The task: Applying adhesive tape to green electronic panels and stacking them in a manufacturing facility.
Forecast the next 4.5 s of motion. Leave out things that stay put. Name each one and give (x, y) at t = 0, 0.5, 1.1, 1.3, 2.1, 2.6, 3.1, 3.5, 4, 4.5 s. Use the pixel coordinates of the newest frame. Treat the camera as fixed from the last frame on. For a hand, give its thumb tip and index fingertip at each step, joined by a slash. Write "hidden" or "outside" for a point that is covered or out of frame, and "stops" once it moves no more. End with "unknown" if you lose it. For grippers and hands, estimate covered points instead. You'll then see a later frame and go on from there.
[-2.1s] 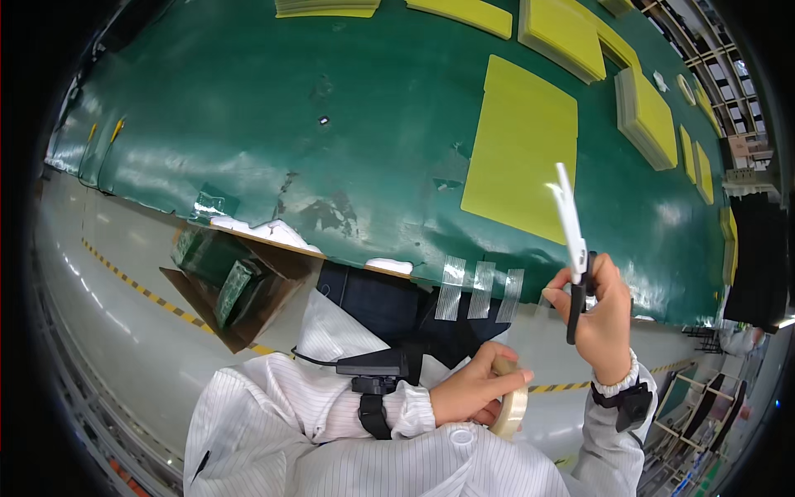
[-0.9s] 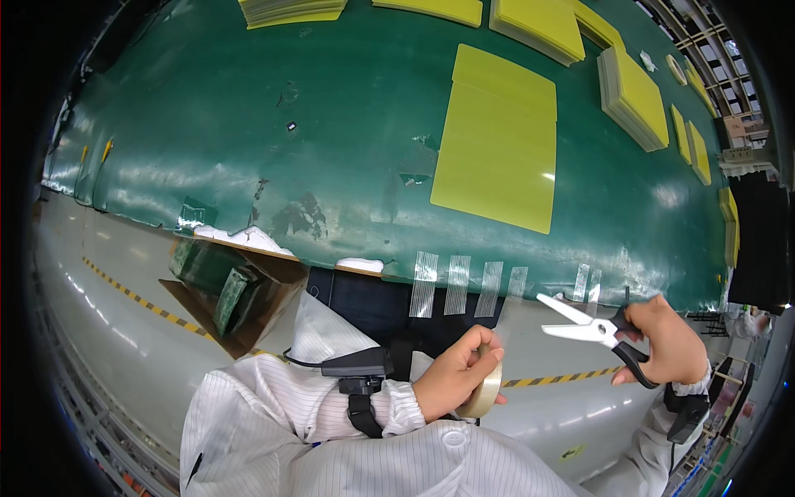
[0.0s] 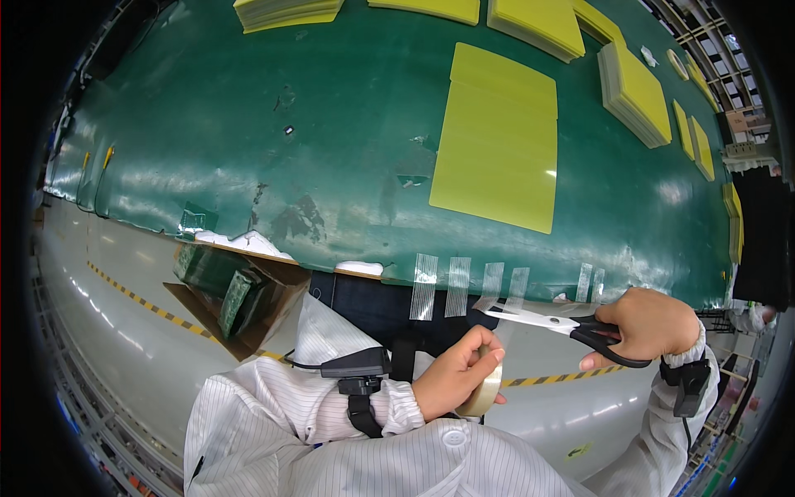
black-handled scissors: (571, 327) (570, 327) (575, 361) (654, 311) (685, 226) stops
roll of filament tape: (486, 385) (484, 393) (483, 402) (481, 400) (517, 387) (492, 396) (648, 208) (662, 199) stops
right hand: (579, 375)/(620, 341) (584, 373)/(618, 337) (597, 407)/(618, 351) (648, 364)/(667, 312) (552, 407)/(539, 359) (501, 429)/(510, 385) (654, 220)/(663, 219) (677, 165)/(682, 147) (535, 167)/(547, 87) (527, 177)/(542, 93)

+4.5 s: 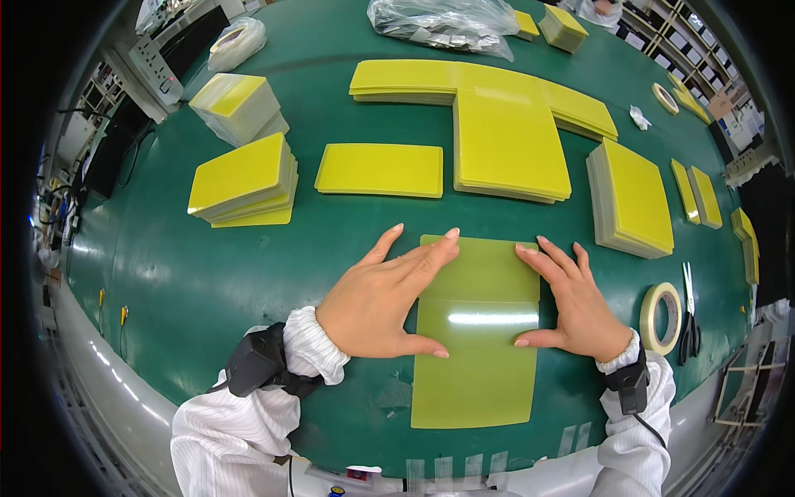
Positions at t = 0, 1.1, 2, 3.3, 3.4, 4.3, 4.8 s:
left hand: (441, 357)/(455, 230) (456, 342)/(477, 298) unknown
right hand: (515, 345)/(526, 250) (527, 337)/(518, 297) (526, 317)/(523, 284) (500, 319)/(485, 284) (501, 318)/(486, 283) unknown

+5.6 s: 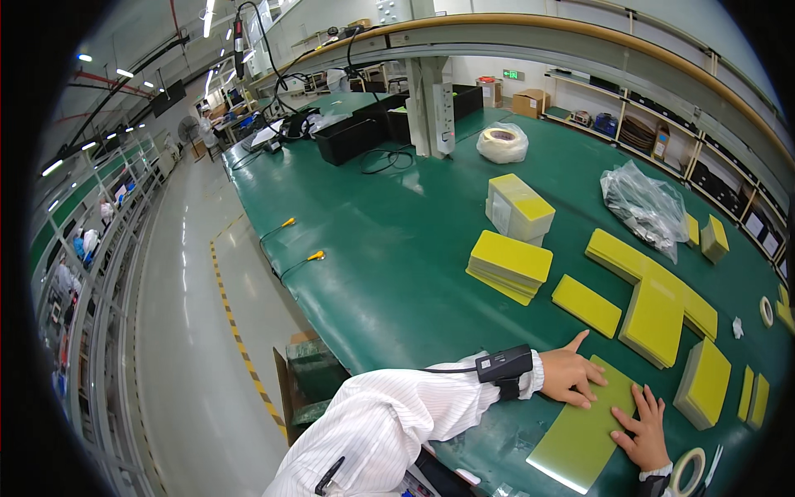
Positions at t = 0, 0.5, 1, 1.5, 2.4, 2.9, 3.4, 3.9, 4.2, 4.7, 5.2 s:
left hand: (582, 409)/(583, 404) (587, 387)/(580, 386) (586, 432)/(610, 413) (589, 423)/(606, 408) (542, 446)/(605, 407) (542, 447)/(605, 407) (527, 442)/(596, 400) (533, 441)/(601, 391) (546, 434)/(603, 380) (555, 424)/(606, 372) (572, 413)/(598, 379)
right hand: (609, 438)/(613, 417) (609, 439)/(613, 418) (621, 433)/(622, 411) (622, 428)/(623, 404) (622, 430)/(626, 400) (620, 431)/(625, 400) (604, 437)/(612, 404) (601, 437)/(623, 393) unknown

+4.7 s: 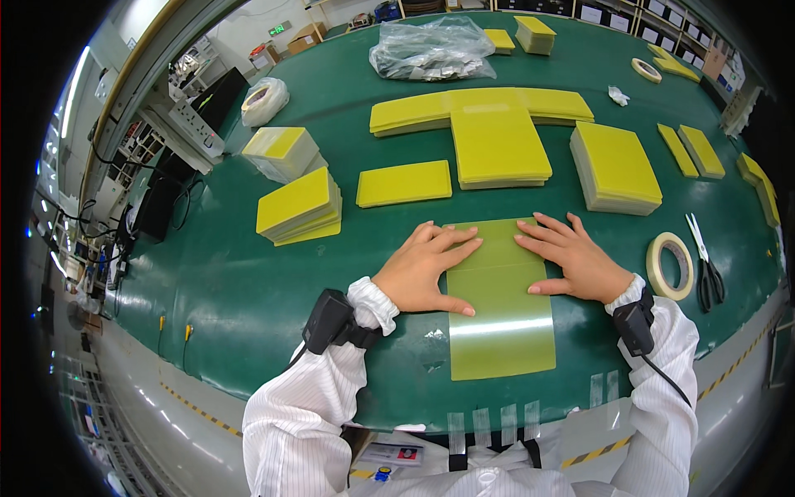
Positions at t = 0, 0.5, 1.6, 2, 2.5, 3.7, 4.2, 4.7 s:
strip of clear filament tape: (612, 394) (612, 394) (613, 378) (620, 366) (627, 351) (573, 332) (528, 265) (513, 263)
left hand: (466, 316)/(478, 231) (476, 294)/(478, 242) (559, 435)/(594, 382) (558, 435)/(593, 386) (565, 434)/(595, 386) (540, 287)/(536, 335) (490, 275)/(489, 275) (478, 281)/(474, 280)
right hand: (530, 294)/(520, 238) (532, 273)/(523, 245) (620, 394)/(623, 390) (634, 356)/(634, 355) (645, 334)/(647, 331) (592, 358)/(628, 222) (558, 270)/(558, 177) (549, 254)/(537, 200)

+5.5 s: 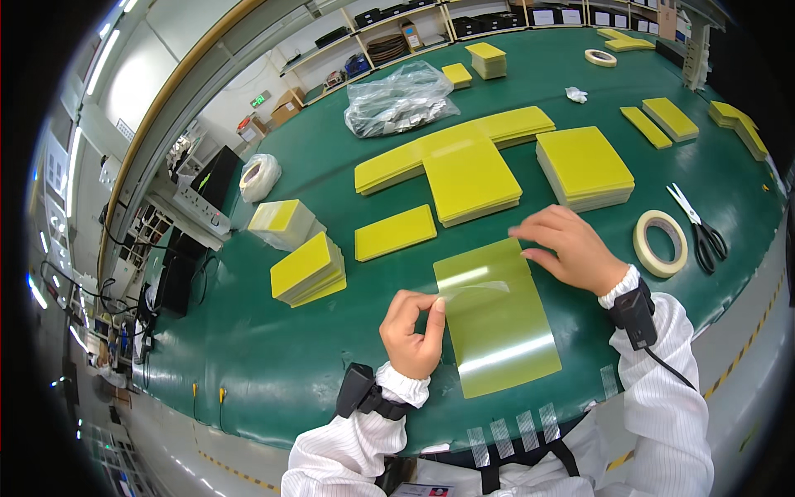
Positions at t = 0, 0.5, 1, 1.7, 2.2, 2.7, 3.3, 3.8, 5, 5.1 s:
strip of clear filament tape: (476, 288) (468, 279) (476, 306) (461, 334) (461, 327) (473, 312) (490, 302) (482, 299) (494, 288) (492, 290)
left hand: (441, 302)/(436, 305) (433, 298)/(432, 300) (418, 297)/(441, 294) (437, 331)/(449, 294) (404, 317)/(463, 287) (406, 303)/(463, 274) (410, 281)/(455, 275) (436, 291)/(447, 297) (463, 297)/(453, 299) (462, 299)/(453, 301)
right hand: (532, 258)/(513, 232) (506, 283)/(511, 268) (513, 314)/(518, 313) (496, 364)/(498, 365) (493, 364)/(495, 365) (499, 339)/(500, 339) (531, 313)/(536, 306) (523, 302)/(531, 296) (524, 278)/(536, 275) (523, 280)/(535, 277)

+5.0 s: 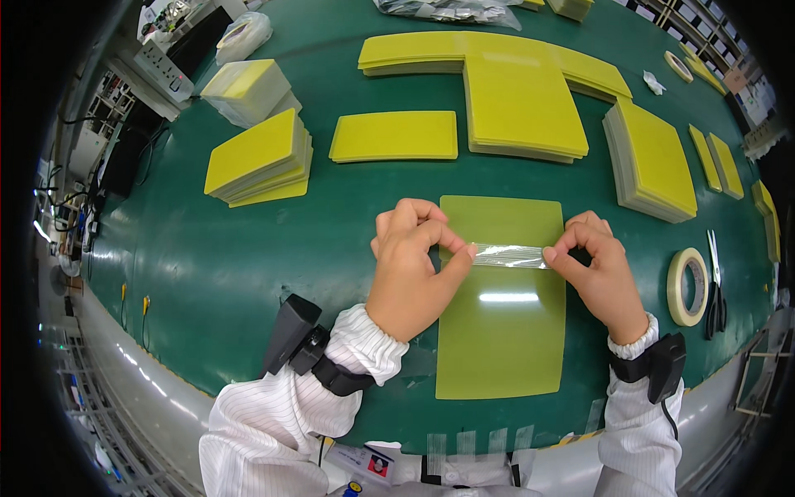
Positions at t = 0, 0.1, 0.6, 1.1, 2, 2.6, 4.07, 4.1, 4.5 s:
strip of clear filament tape: (508, 256) (505, 258) (504, 259) (505, 262) (503, 263) (500, 262) (510, 260) (511, 260) (492, 262)
left hand: (466, 254)/(453, 252) (464, 257)/(451, 255) (463, 263)/(450, 261) (466, 265)/(454, 266) (464, 266)/(453, 266) (454, 254)/(437, 240) (496, 315)/(498, 252) (491, 308)/(488, 245) (500, 313)/(487, 233)
right hand: (547, 257)/(561, 260) (545, 259)/(560, 261) (541, 261)/(557, 262) (541, 264)/(556, 264) (540, 265)/(555, 265) (541, 262)/(556, 262) (549, 253)/(567, 250) (546, 252)/(563, 241) (489, 336)/(500, 252)

